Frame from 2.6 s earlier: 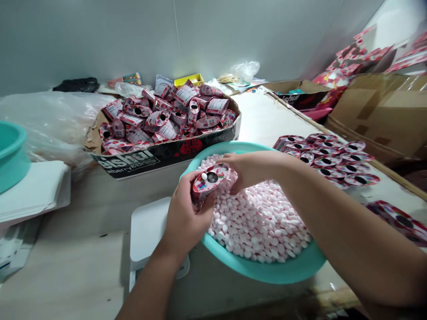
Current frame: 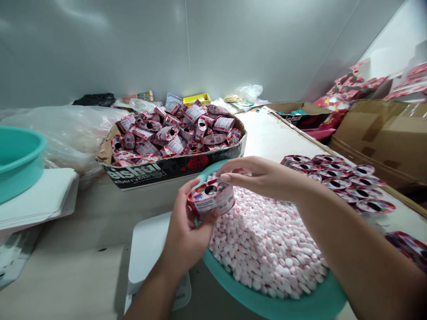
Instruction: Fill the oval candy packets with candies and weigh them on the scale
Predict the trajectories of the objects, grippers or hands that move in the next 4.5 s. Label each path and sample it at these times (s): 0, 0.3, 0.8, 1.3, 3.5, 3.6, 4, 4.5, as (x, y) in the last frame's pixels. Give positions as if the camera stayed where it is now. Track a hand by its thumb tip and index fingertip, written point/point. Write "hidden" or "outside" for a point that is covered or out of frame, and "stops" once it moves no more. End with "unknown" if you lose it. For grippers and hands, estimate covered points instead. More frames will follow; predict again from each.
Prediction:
red and pink oval candy packet: (212, 196) (216, 194) (208, 195) (210, 199) (211, 198) (206, 197) (213, 199) (188, 198)
left hand: (214, 207)/(199, 181) (216, 208)/(202, 182) (213, 207)/(200, 180) (215, 215)/(207, 183) (209, 206)/(204, 183) (206, 203)/(201, 180) (216, 214)/(209, 186) (193, 211)/(188, 188)
right hand: (219, 180)/(217, 183) (219, 207)/(211, 186) (226, 167)/(230, 159) (236, 142)/(246, 146) unknown

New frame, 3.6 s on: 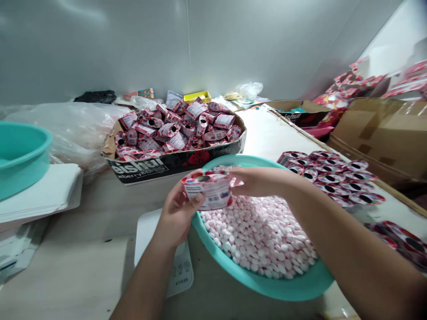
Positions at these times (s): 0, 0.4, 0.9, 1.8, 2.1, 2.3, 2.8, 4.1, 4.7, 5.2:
red and pink oval candy packet: (207, 189) (215, 191) (191, 190) (157, 224) (157, 224) (157, 224) (158, 224) (216, 166) (200, 170) (209, 181)
left hand: (208, 193)/(203, 174) (218, 204)/(211, 179) (196, 200)/(191, 180) (99, 180)/(109, 180) (115, 205)/(113, 196) (121, 204)/(121, 197) (159, 241)/(162, 212) (213, 170)/(219, 159) (213, 174)/(200, 146) (208, 190)/(208, 163)

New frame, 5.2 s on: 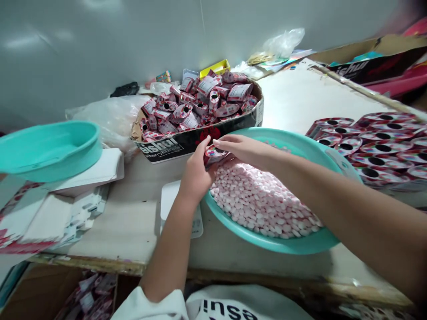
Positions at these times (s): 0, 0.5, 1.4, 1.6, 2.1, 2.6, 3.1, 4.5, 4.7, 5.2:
red and pink oval candy packet: (216, 156) (211, 156) (240, 128) (239, 136) (241, 141) (240, 134) (245, 137) (246, 137) (246, 129) (187, 179)
left hand: (215, 163)/(213, 138) (195, 164)/(191, 155) (135, 166)/(131, 167) (134, 167)/(129, 167) (136, 168)/(129, 164) (137, 170)/(120, 161) (138, 169)/(123, 160) (143, 168)/(137, 160) (148, 166)/(148, 163) (191, 189)/(188, 169)
right hand: (210, 141)/(212, 149) (209, 146)/(210, 147) (237, 117)/(242, 121) (235, 124)/(240, 126) (233, 137)/(238, 129) (233, 139)/(236, 128) (236, 140)/(239, 129) (238, 132)/(243, 128) (240, 119)/(248, 119) (178, 164)/(193, 141)

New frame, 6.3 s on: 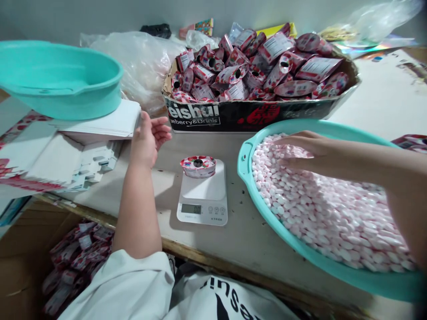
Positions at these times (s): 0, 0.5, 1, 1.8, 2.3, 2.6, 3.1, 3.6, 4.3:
red and pink oval candy packet: (198, 166) (198, 166) (198, 166) (222, 145) (248, 161) (359, 115) (338, 126) (332, 127) (265, 142)
left hand: (141, 108)/(165, 121) (134, 115)/(152, 117) (148, 111)/(160, 121) (231, 159)/(221, 135) (247, 173)/(245, 147) (215, 147)/(217, 127) (214, 147)/(217, 131) (211, 148)/(217, 132) (248, 180)/(238, 133)
right hand: (279, 160)/(270, 145) (285, 165)/(285, 159) unknown

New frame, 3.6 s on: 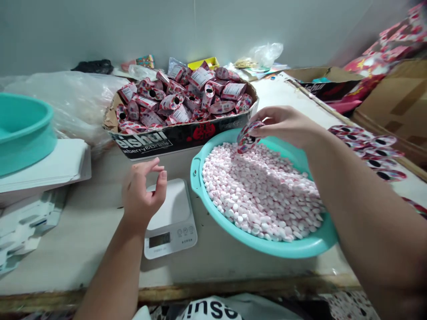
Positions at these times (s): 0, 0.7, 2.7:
red and pink oval candy packet: (250, 136) (208, 158) (159, 190)
left hand: (163, 174)/(161, 161) (199, 196)/(179, 158) (114, 157)/(120, 154)
right hand: (248, 133)/(250, 125) (204, 142)/(214, 149) (228, 159)/(232, 163)

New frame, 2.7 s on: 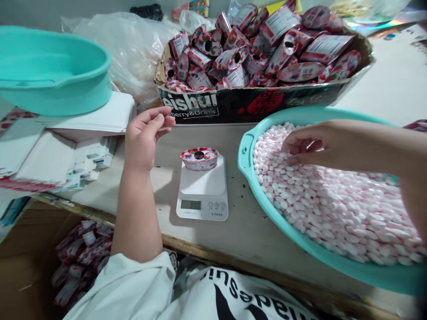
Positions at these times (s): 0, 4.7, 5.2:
right hand: (293, 140)/(290, 148) outside (401, 170)/outside

